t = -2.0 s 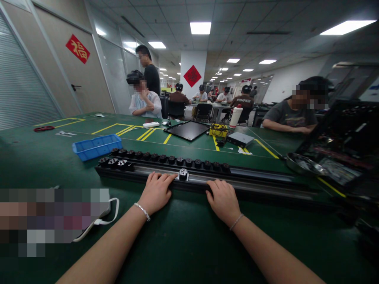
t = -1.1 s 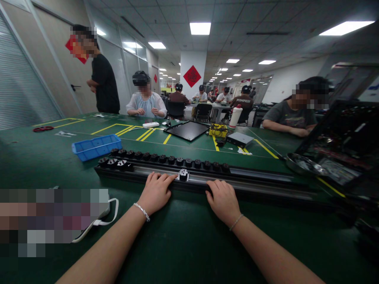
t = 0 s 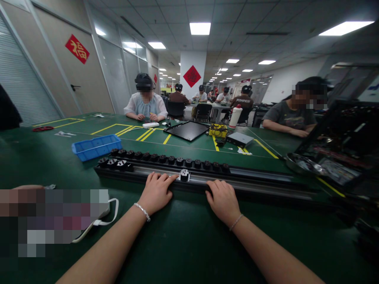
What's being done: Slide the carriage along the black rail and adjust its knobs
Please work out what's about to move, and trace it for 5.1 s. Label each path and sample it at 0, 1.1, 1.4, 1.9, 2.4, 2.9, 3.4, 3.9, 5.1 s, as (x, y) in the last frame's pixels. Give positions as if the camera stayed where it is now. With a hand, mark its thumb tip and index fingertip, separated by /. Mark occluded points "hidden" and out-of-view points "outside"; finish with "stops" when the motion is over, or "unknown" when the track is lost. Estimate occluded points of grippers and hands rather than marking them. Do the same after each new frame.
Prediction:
left hand: (168, 190)/(178, 176) (169, 191)/(178, 176) (169, 191)/(178, 176) (169, 192)/(178, 176) (169, 191)/(179, 176) (169, 192)/(179, 176) (170, 192)/(179, 176) (183, 186)/(179, 184) (187, 185)/(181, 179)

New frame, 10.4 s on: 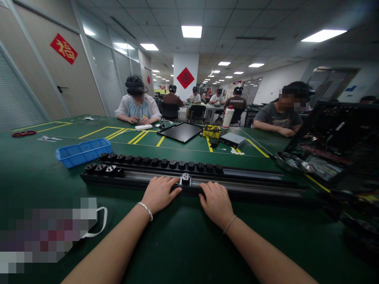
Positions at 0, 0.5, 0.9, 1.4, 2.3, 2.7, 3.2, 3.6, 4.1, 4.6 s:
right hand: (202, 194)/(200, 187) (194, 196)/(186, 181) (194, 196)/(185, 184) (195, 197)/(190, 184) (195, 196)/(190, 184) stops

